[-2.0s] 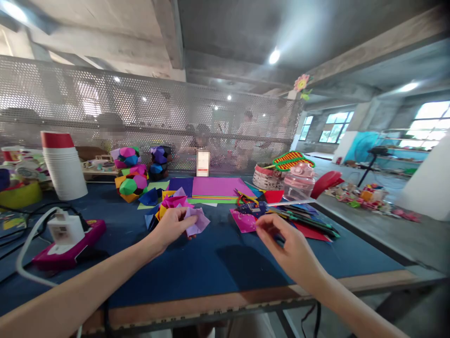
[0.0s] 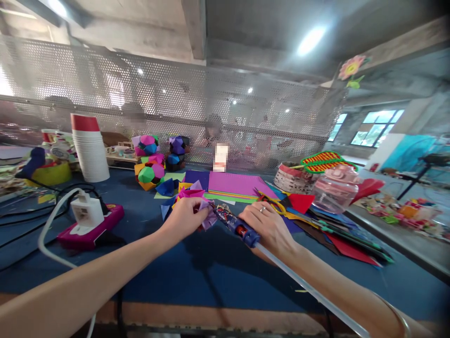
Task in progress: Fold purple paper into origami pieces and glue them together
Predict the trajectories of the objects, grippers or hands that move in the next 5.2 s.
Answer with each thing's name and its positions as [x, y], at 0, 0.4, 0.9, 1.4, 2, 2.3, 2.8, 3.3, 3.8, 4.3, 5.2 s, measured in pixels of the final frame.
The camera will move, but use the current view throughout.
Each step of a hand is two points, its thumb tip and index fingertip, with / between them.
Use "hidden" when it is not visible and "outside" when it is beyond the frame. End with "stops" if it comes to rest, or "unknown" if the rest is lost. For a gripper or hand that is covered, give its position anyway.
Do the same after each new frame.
blue hot glue gun: [238, 226] [238, 226] [240, 227] [239, 226] [242, 227] [258, 215] [279, 217] [283, 216] stops
light purple origami assembly: [208, 216] [209, 216] [209, 217] [209, 218] [209, 215] [210, 215] [214, 219] [215, 222] [216, 229] [216, 235] [213, 228]
left hand: [211, 209]/[208, 218] [211, 211]/[210, 219] [211, 211]/[208, 219] [211, 213]/[208, 221] [211, 211]/[207, 218] [212, 210]/[210, 217] [215, 214]/[214, 221] [218, 220]/[214, 227] [219, 226]/[221, 228] [218, 231]/[215, 235] [212, 220]/[210, 229]
right hand: [243, 224]/[239, 225] [244, 224]/[241, 226] [245, 223]/[242, 227] [244, 224]/[243, 228] [244, 224]/[246, 228] [254, 218]/[256, 216] [270, 226]/[271, 221] [275, 249]/[276, 259] [219, 217]/[221, 219] [220, 228]/[220, 228] [221, 220]/[216, 219]

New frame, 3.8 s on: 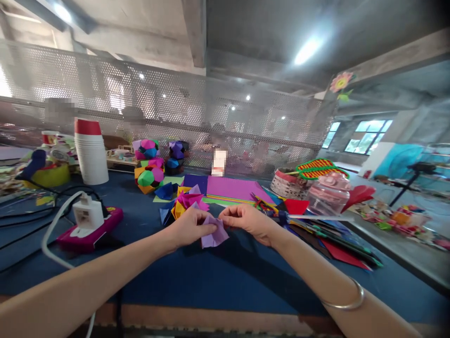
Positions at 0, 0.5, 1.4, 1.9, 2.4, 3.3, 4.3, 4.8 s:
light purple origami assembly: [214, 233] [218, 238] [216, 231] [217, 239] [220, 223] [228, 230] [230, 235] [232, 232]
left hand: [218, 230]/[219, 231] [216, 235]/[214, 239] [211, 224]/[209, 233] [210, 232]/[215, 237] [213, 215]/[213, 221] [213, 218]/[217, 218] [211, 220]/[216, 223] [212, 220]/[215, 227]
right hand: [218, 221]/[219, 223] [218, 231]/[218, 232] [220, 224]/[215, 223] [221, 233]/[222, 233] [218, 216]/[219, 219] [223, 221]/[223, 225] [219, 222]/[220, 224] [223, 221]/[223, 227]

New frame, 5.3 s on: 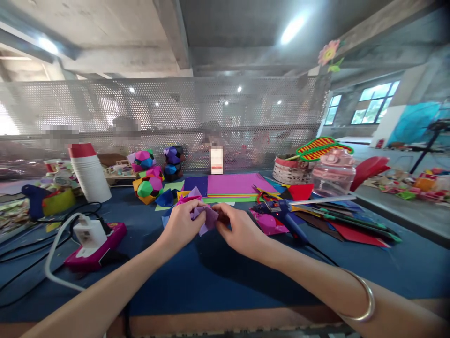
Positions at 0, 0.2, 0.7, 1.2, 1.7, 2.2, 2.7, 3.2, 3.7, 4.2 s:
light purple origami assembly: [207, 219] [210, 216] [200, 213] [149, 224] [147, 233] stops
light purple folded paper piece: [193, 215] [193, 215] [193, 215] [193, 215] [193, 215] [222, 222] [225, 219] [233, 211] [228, 218] [219, 214]
light purple folded paper piece: [195, 192] [195, 192] [195, 192] [195, 192] [195, 192] [195, 191] [196, 190] [216, 207] [222, 206] [213, 203]
left hand: [203, 214]/[209, 209] [207, 217]/[214, 207] [203, 201]/[205, 203] [153, 210]/[155, 213] [190, 200]/[189, 203] [216, 200]/[214, 205] [201, 180]/[198, 176] [223, 196]/[219, 199] [226, 211]/[227, 206] [216, 206]/[213, 200]
right hand: [217, 223]/[209, 213] [223, 217]/[215, 208] [219, 212]/[212, 210] [224, 215]/[215, 214] [225, 218]/[214, 219] [224, 216]/[221, 218] [228, 213]/[223, 215] [233, 205]/[235, 207] [228, 209]/[230, 204] [221, 208]/[219, 204]

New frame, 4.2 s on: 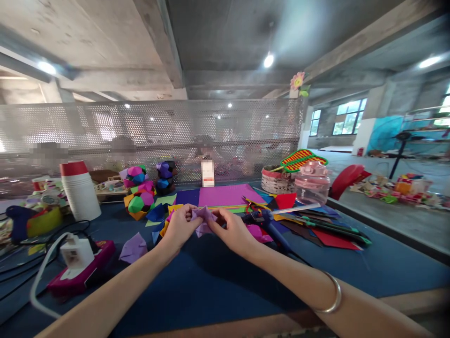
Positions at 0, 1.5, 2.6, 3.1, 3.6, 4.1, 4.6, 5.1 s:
light purple folded paper piece: [205, 226] [208, 235] [212, 231] [210, 231] [209, 235] [211, 240] [212, 239] [213, 243]
light purple folded paper piece: [201, 216] [203, 226] [204, 227] [201, 226] [202, 229] [203, 235] [204, 230] [204, 235]
left hand: [203, 219]/[201, 213] [205, 228]/[207, 229] [213, 219]/[210, 226] [211, 219]/[209, 223] [207, 222]/[207, 228] [209, 223]/[210, 229] [205, 226]/[208, 229] [204, 233]/[206, 234]
right hand: [208, 220]/[207, 217] [212, 222]/[209, 221] [210, 219]/[212, 220] [210, 217]/[211, 220] [207, 221]/[214, 227] [215, 225]/[216, 230] [214, 226]/[213, 228] [216, 230]/[215, 235]

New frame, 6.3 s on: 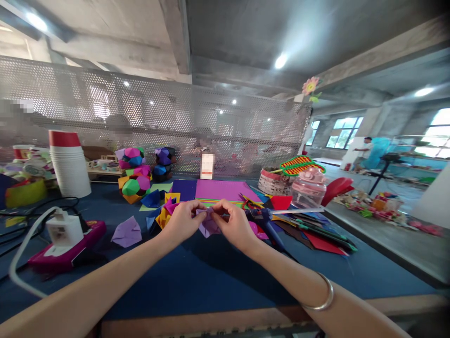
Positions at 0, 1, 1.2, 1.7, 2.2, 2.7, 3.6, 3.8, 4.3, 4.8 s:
light purple folded paper piece: [210, 225] [208, 227] [207, 228] [210, 229] [210, 230] [209, 234] [209, 225] [206, 216] [208, 222] [207, 222]
light purple folded paper piece: [204, 219] [202, 220] [201, 222] [204, 224] [204, 225] [204, 228] [204, 218] [203, 208] [202, 215] [203, 215]
left hand: [206, 213]/[208, 213] [202, 213]/[207, 215] [202, 214]/[208, 216] [203, 216]/[209, 218] [206, 215]/[209, 220] [203, 219]/[207, 222] [202, 209]/[203, 214] [197, 205]/[198, 205] [208, 211]/[211, 210] [207, 209]/[209, 209]
right hand: [212, 213]/[211, 213] [207, 219]/[210, 215] [208, 214]/[212, 218] [207, 218]/[211, 223] [213, 218]/[212, 223] [213, 220]/[212, 224] [210, 212]/[211, 208] [208, 214]/[212, 213] stops

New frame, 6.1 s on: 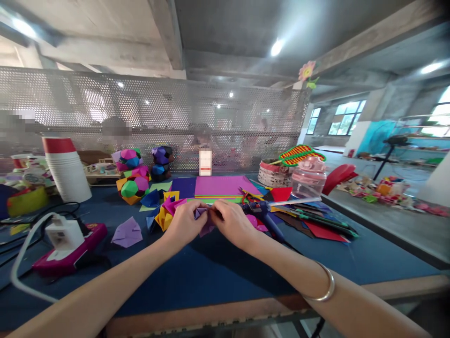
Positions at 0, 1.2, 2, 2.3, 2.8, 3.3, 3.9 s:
blue hot glue gun: [261, 209] [261, 209] [261, 209] [261, 209] [261, 209] [272, 208] [272, 194]
left hand: [204, 213]/[210, 211] [205, 209]/[205, 212] [203, 214]/[203, 220] [203, 215]/[207, 218] [203, 215]/[206, 219] [203, 217]/[203, 223] [202, 218]/[200, 222]
right hand: [212, 212]/[213, 218] [210, 212]/[209, 212] [212, 213]/[211, 217] [214, 207]/[210, 211] [226, 206]/[222, 203] [254, 218]/[258, 212] [243, 205]/[246, 208]

